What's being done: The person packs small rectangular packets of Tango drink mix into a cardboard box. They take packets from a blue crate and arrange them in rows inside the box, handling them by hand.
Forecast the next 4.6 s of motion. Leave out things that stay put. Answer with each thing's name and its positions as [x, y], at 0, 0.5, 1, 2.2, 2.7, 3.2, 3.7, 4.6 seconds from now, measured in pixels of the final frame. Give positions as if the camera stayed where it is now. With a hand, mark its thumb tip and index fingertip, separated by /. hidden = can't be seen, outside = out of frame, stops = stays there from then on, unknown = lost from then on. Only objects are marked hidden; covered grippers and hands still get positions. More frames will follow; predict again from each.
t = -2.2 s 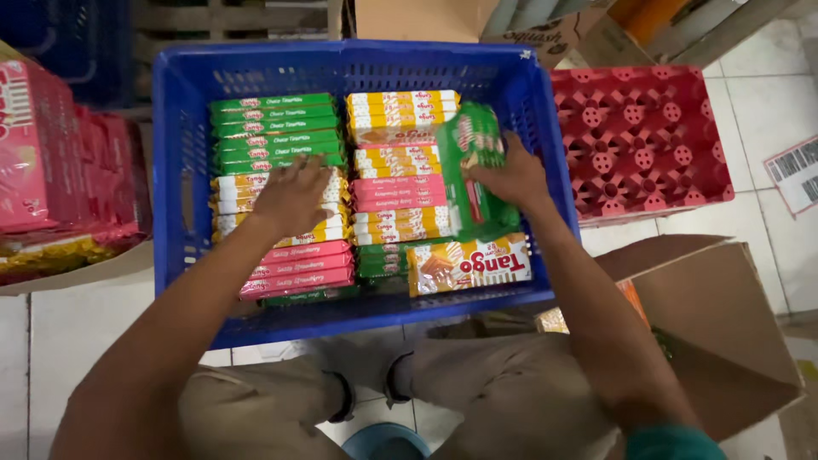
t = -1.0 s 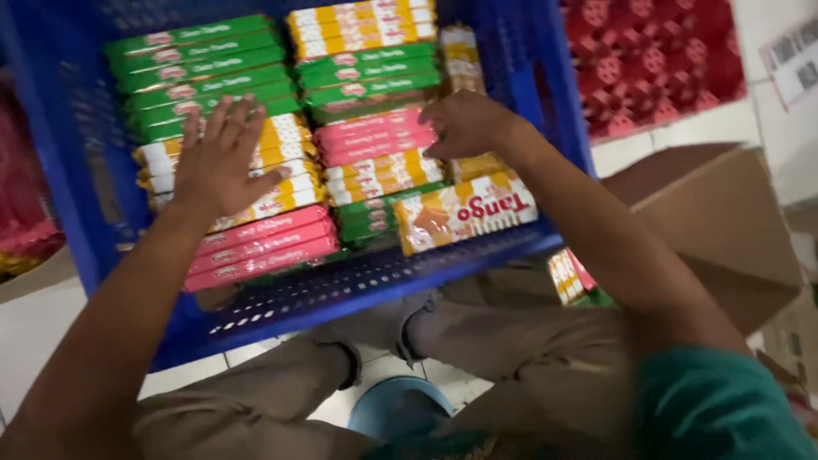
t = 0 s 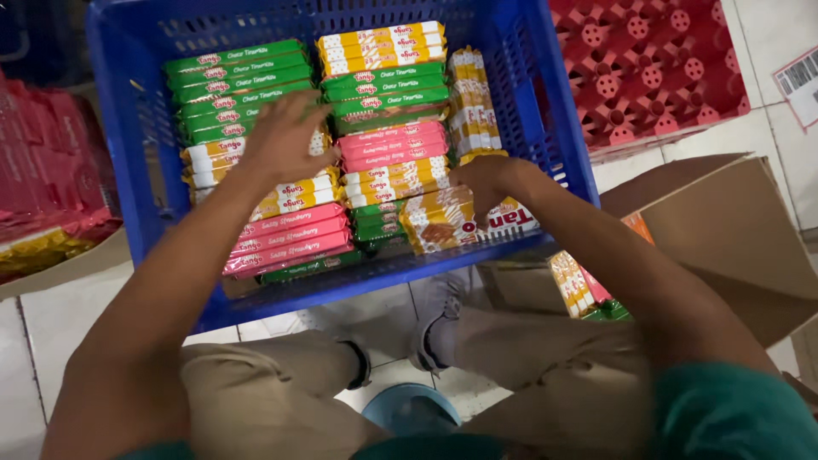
bunch of yellow-white Tango packets: [469, 215] [413, 134] [399, 140] [396, 125] stops
left hand: [340, 152]/[332, 109] [422, 166]/[421, 115] [398, 168]/[394, 124] [414, 139]/[403, 69] [383, 90]/[374, 56] [393, 110]/[389, 63] [415, 120]/[406, 69] [553, 289]/[569, 257]
right hand: [482, 232]/[454, 188] [440, 157]/[427, 64] [513, 92]/[536, 29] [512, 94]/[534, 33] [511, 96]/[534, 31] [510, 98]/[530, 34] [511, 93]/[529, 36] [613, 329]/[617, 305]

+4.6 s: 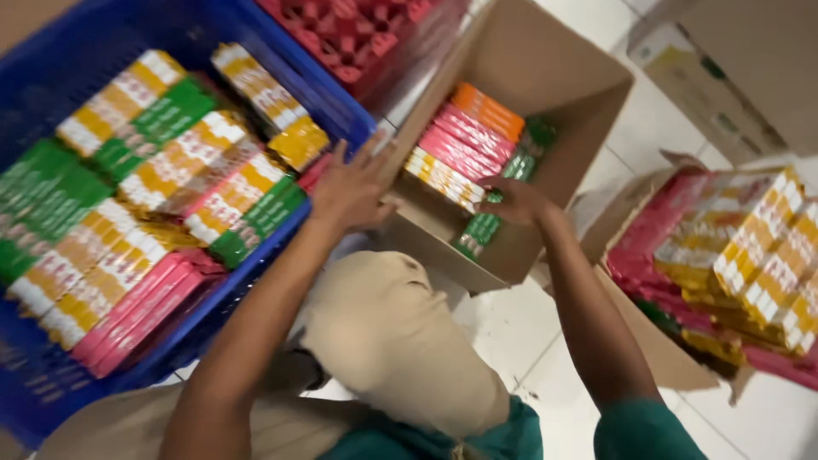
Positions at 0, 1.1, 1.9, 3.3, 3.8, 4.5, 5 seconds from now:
bunch of yellow-white Tango packets: [445, 179] [426, 171] [460, 155] [214, 187] [206, 185] [196, 193] [196, 193]
left hand: [394, 210]/[394, 174] [385, 204]/[378, 171] [393, 204]/[383, 171] [221, 220]/[195, 172] [215, 217]/[193, 168] [366, 218]/[373, 198] [372, 221]/[377, 190]
right hand: [477, 207]/[477, 183] [438, 178]/[437, 162] [464, 172]/[471, 135] [296, 132]/[268, 83] [311, 129]/[287, 96] [470, 173]/[478, 163] [456, 210]/[500, 200]

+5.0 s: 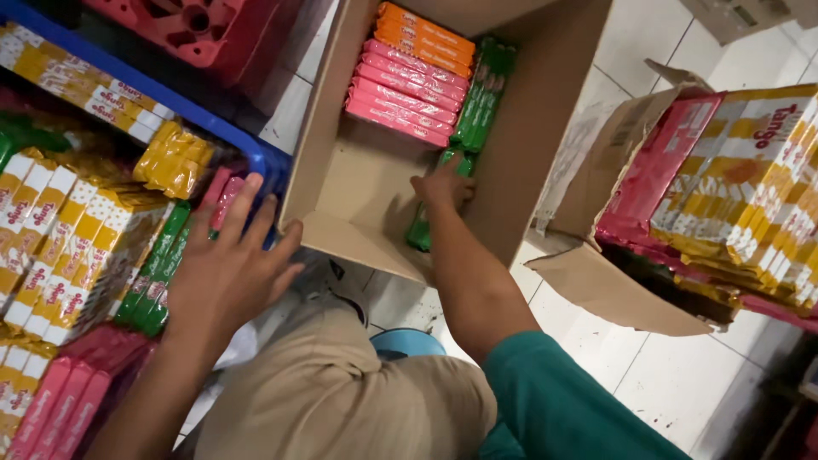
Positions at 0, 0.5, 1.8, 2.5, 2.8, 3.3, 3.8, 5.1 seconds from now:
bunch of green Tango packets: [438, 201] [437, 199] outside [59, 325] [109, 288] [105, 308] stops
bunch of pink Tango packets: [400, 111] [400, 111] [400, 111] [400, 111] [400, 111] [400, 111] [400, 111] [382, 112]
left hand: [302, 261]/[296, 225] [301, 269]/[293, 224] outside [132, 320]/[76, 274] [158, 296]/[107, 255] [111, 313]/[113, 248] [119, 313]/[122, 249] [280, 236]/[282, 220]
right hand: [411, 180]/[460, 156] [419, 180]/[458, 144] outside outside outside outside outside [381, 142]/[388, 96]

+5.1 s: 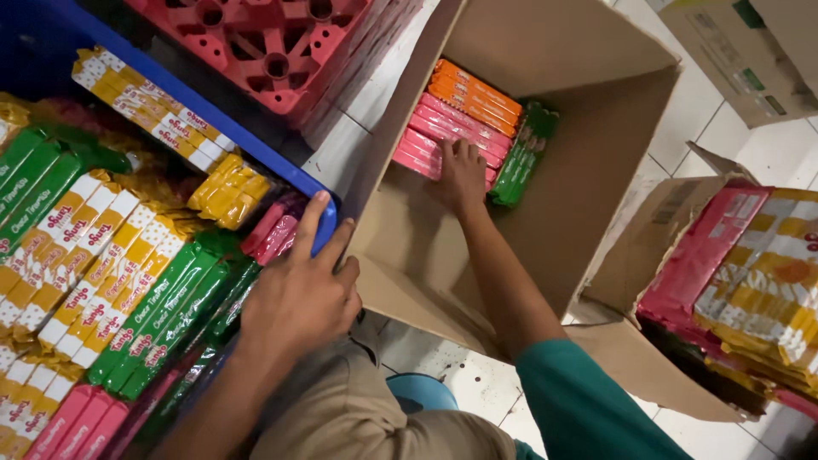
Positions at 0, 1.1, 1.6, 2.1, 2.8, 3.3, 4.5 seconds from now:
bunch of pink Tango packets: [435, 158] [476, 194] outside [8, 148] [76, 94] [129, 143] [129, 143]
left hand: [351, 282]/[353, 265] [361, 275]/[356, 234] [8, 323]/outside [73, 136]/outside [143, 91]/[54, 75] [329, 193]/[286, 135] [362, 236]/[357, 200]
right hand: [428, 186]/[443, 144] [492, 208]/[496, 137] outside [195, 113]/[212, 55] [127, 135]/[154, 78] [162, 63]/[187, 20] [457, 153]/[460, 116]

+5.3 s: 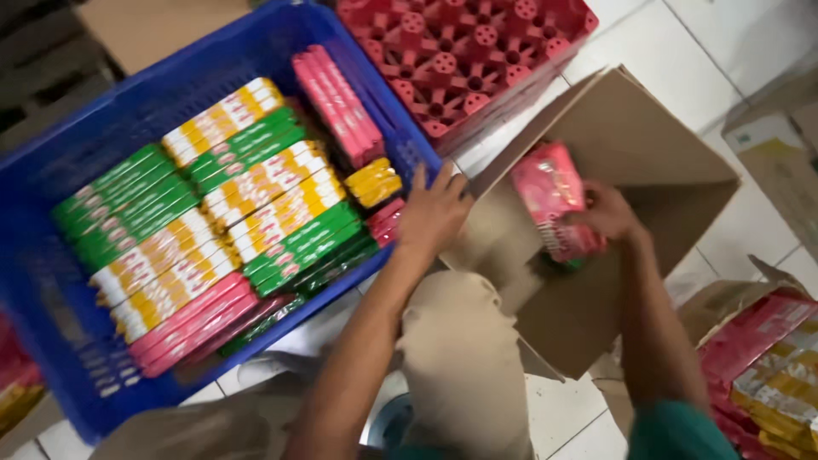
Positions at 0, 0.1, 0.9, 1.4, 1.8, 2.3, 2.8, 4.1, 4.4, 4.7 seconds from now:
bunch of pink Tango packets: [557, 202] [578, 199] [251, 151] [289, 110] [321, 70] [326, 74] [332, 78] stops
bunch of orange Tango packets: [559, 181] [559, 181] [559, 181] [559, 181] [559, 181] [559, 181] [559, 181] [559, 168] [585, 173] [599, 157]
left hand: [463, 218]/[470, 198] [471, 219]/[469, 198] [245, 179]/[216, 145] [307, 111]/[260, 114] [360, 70]/[299, 51] [348, 78]/[302, 80] [476, 234]/[495, 196] [463, 220]/[487, 194] [460, 219]/[481, 199] [476, 191]/[468, 183]
right hand: [560, 224]/[569, 189] [590, 225]/[584, 188] [303, 92]/[324, 60] [365, 73]/[378, 54] [363, 66]/[370, 45] [370, 80]/[381, 48] [522, 68]/[528, 62] [552, 188]/[581, 152] [583, 178]/[596, 167] [617, 161]/[603, 145]

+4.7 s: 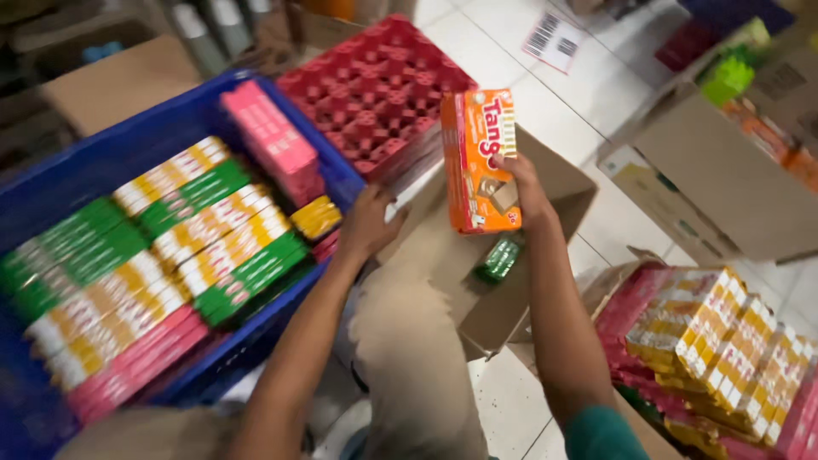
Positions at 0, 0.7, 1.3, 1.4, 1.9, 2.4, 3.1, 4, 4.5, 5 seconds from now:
bunch of orange Tango packets: [482, 161] [235, 161] [305, 165] [314, 169] [313, 176] [306, 185] [306, 185] [306, 185] [306, 185] hidden
bunch of green Tango packets: [500, 258] [500, 258] [500, 258] [500, 258] [500, 258] [500, 258] [519, 237] [494, 227] [455, 158] [261, 179]
left hand: [401, 205]/[395, 200] [229, 160]/[225, 149] [317, 181]/[292, 169] [323, 194]/[297, 170] [327, 211]/[275, 159] [349, 198]/[342, 182] [386, 255]/[400, 230] [392, 257]/[403, 229] [382, 234]/[387, 220] [293, 167]/[264, 132]
right hand: [490, 158]/[483, 152] [257, 120]/[274, 104] [323, 113]/[326, 103] [319, 113]/[321, 105] [329, 115]/[331, 109] [379, 110]/[377, 106] [482, 227]/[513, 227] [484, 220]/[517, 226] [461, 176]/[483, 138] [307, 199]/[303, 115]

